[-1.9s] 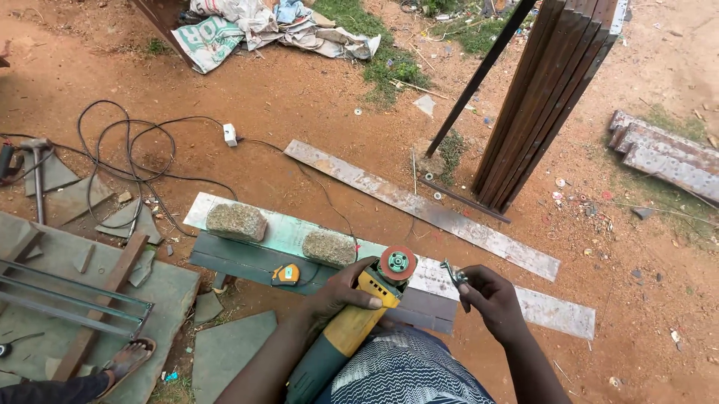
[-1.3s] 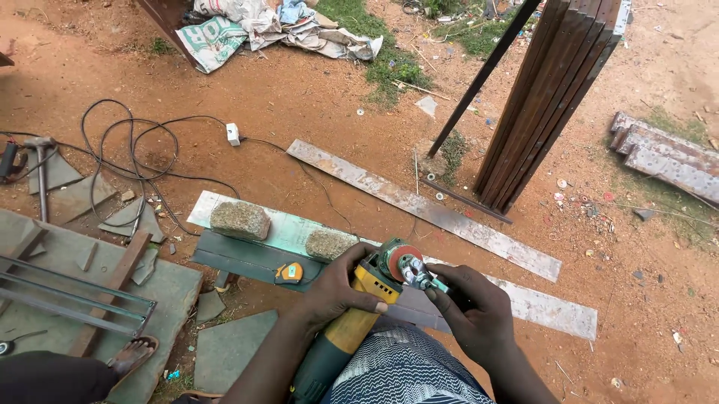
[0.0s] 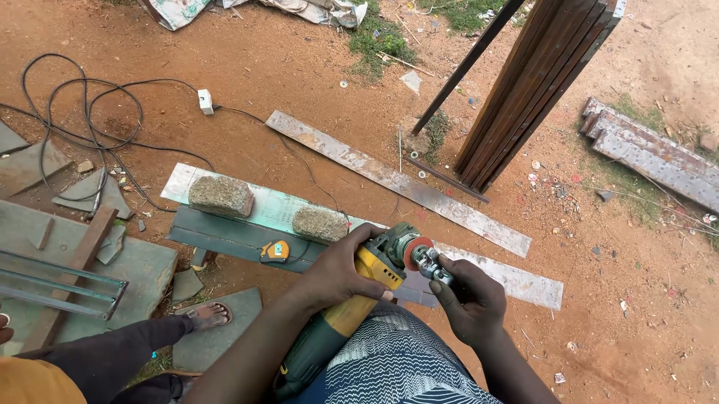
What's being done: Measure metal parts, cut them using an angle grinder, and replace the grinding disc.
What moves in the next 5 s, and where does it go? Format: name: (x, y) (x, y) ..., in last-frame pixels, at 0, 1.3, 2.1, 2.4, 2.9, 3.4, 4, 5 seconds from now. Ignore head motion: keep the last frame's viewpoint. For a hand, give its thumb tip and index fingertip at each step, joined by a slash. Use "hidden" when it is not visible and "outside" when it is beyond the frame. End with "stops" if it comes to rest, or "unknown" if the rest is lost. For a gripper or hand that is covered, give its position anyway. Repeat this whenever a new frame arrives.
yellow and grey angle grinder: (346, 309) (316, 325) (336, 320) (344, 319) (341, 306) (346, 309) (346, 312) (341, 304)
metal pin spanner: (438, 272) (365, 276) (409, 282) (435, 286) (454, 269) (439, 255) (436, 264) (420, 252)
small worn red disc: (418, 252) (377, 247) (393, 254) (408, 262) (392, 237) (406, 242) (412, 250) (398, 239)
round metal lock nut: (421, 254) (376, 246) (394, 254) (409, 262) (392, 237) (408, 243) (414, 251) (402, 239)
left hand: (390, 304)/(391, 242) (350, 288)/(362, 248) (369, 294)/(376, 257) (381, 285)/(390, 261) (372, 259)/(381, 245) (383, 267)/(381, 236) (388, 279)/(379, 235) (379, 272)/(379, 241)
right hand: (440, 283)/(443, 262) outside/(335, 368) (404, 302)/(411, 287) (428, 316)/(429, 278) (447, 284)/(454, 262) (423, 273)/(437, 239) (419, 278)/(438, 247) (402, 258)/(416, 237)

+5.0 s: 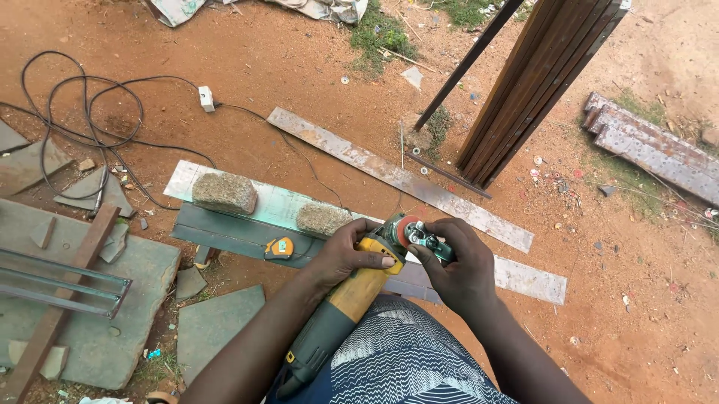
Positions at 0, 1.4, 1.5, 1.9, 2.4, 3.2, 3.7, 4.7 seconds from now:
yellow and grey angle grinder: (352, 296) (359, 310) (355, 304) (350, 300) (365, 299) (350, 303) (350, 302) (371, 300)
metal pin spanner: (431, 244) (424, 187) (434, 190) (468, 257) (461, 344) (450, 311) (456, 321) (474, 248)
small worn red disc: (409, 231) (382, 285) (378, 279) (364, 257) (403, 251) (395, 248) (395, 247) (408, 246)
round metal lock nut: (412, 231) hidden hidden (384, 259) (424, 249) (410, 247) (410, 245) (450, 233)
left hand: (391, 264)/(388, 233) (449, 241)/(455, 230) (451, 243)/(455, 231) (365, 270)/(377, 246) (396, 264)/(406, 246) (380, 258)/(394, 245) (382, 259)/(395, 244) (401, 260)/(409, 240)
right hand: (413, 250)/(428, 229) (410, 298)/(423, 271) (416, 307)/(427, 277) (442, 266)/(461, 254) (465, 339)/(437, 304) (443, 313)/(422, 270) (461, 330)/(433, 303) (454, 252)/(454, 218)

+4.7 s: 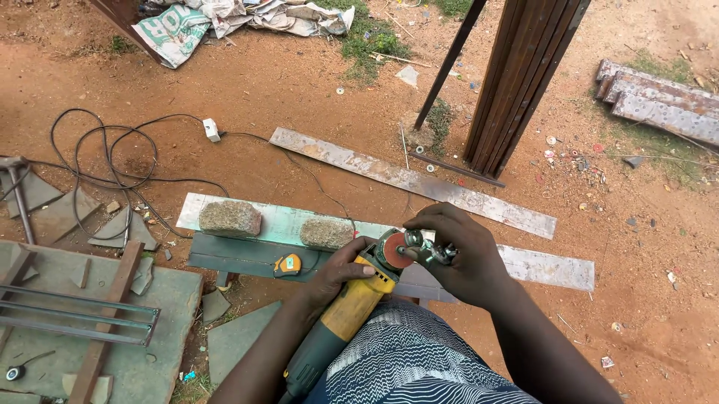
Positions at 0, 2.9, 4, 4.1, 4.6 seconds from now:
yellow and grey angle grinder: (348, 312) (307, 319) (346, 311) (336, 312) (328, 318)
metal pin spanner: (436, 251) (439, 297) (425, 262) (429, 268) (439, 280)
small worn red disc: (399, 250) (451, 174) stops
large red cutting disc: hidden (429, 264) (391, 253) (384, 251) (380, 254)
left hand: (371, 270)/(385, 248) (302, 316)/(318, 282) (363, 281)/(377, 255) (354, 280)/(371, 254) (347, 283)/(364, 257)
right hand: (417, 257)/(413, 223) (437, 260)/(431, 266) (403, 253)/(402, 265) (406, 255)/(406, 262) (414, 255)/(415, 264)

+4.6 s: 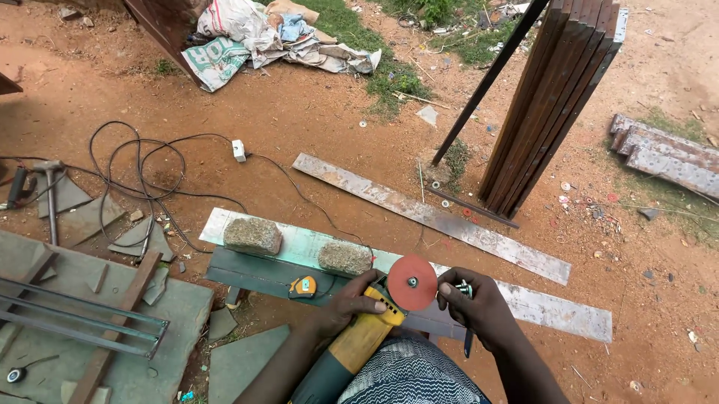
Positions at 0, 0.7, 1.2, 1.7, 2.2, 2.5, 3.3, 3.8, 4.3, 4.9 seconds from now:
yellow and grey angle grinder: (357, 342) (362, 336) (370, 340) (377, 343) (381, 342) (377, 350) (362, 347) (362, 342) (373, 337) (379, 339)
metal pin spanner: (467, 314) (467, 302) (487, 338) (490, 351) (499, 361) (518, 325) (443, 300) (455, 307) (485, 302) (471, 299)
large red cutting disc: (411, 283) (414, 279) (421, 280) (427, 284) (432, 286) (434, 296) (418, 290) (422, 289) (432, 286) (437, 287)
round metal lock nut: hidden hidden hidden hidden hidden (484, 323) (422, 290) (426, 289) (434, 285) (443, 286)
left hand: (380, 308)/(394, 285) (384, 301)/(398, 279) (393, 302)/(405, 282) (400, 306)/(411, 285) (404, 308)/(416, 289) (403, 315)/(414, 294) (390, 313)/(403, 290) (391, 310)/(407, 288) (401, 305)/(414, 284) (409, 307)/(419, 285)
right hand: (443, 287)/(443, 297) (442, 274)/(445, 276) (461, 329)/(463, 320) (471, 362)/(464, 351) (483, 379)/(466, 358) (486, 336)/(480, 309) (421, 305)/(427, 285) (437, 305)/(424, 282) (452, 305)/(455, 271) (441, 303)/(453, 285)

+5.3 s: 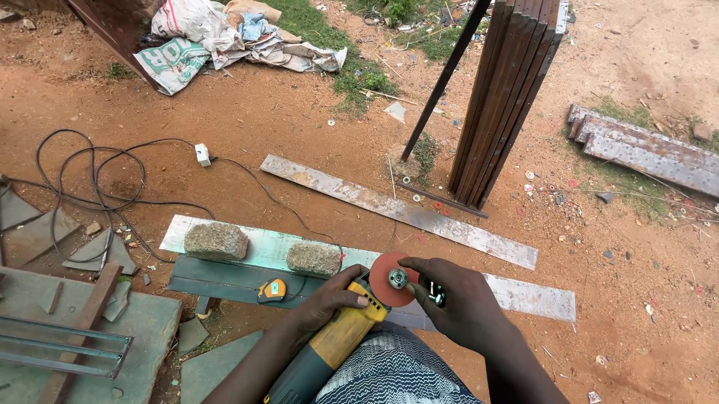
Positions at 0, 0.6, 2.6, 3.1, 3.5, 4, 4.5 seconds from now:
yellow and grey angle grinder: (338, 337) (340, 342) (295, 326) (315, 335) (331, 327) (351, 318) (342, 331)
metal pin spanner: (435, 293) (437, 297) (431, 343) (420, 317) stops
large red cutting disc: (394, 278) (398, 284) (306, 303) (326, 290) (348, 279) (398, 263) (399, 278)
round metal lock nut: (397, 277) (400, 283) (306, 302) (326, 291) (348, 279) (399, 263) (401, 279)
left hand: (365, 300)/(380, 281) (366, 306)/(382, 285) (289, 334)/(295, 305) (321, 306)/(309, 284) (338, 294)/(328, 272) (383, 285)/(381, 260) (371, 301)/(380, 276)
right hand: (408, 292)/(404, 263) (411, 303)/(410, 263) (438, 368)/(446, 367) (429, 341)/(433, 340) (449, 324)/(448, 324) (439, 281)/(434, 226) (405, 310)/(417, 272)

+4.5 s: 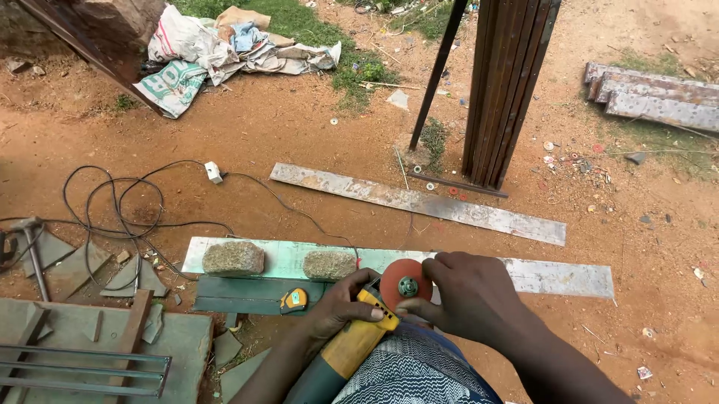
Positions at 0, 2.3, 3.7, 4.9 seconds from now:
yellow and grey angle grinder: (353, 346) hidden (533, 147) (409, 128)
large red cutting disc: (406, 286) hidden hidden (423, 48)
round metal lock nut: (408, 286) hidden hidden (420, 47)
right hand: (414, 320)/(423, 279) (347, 307)/(344, 281) (537, 164)/(551, 139) (399, 113)/(411, 105)

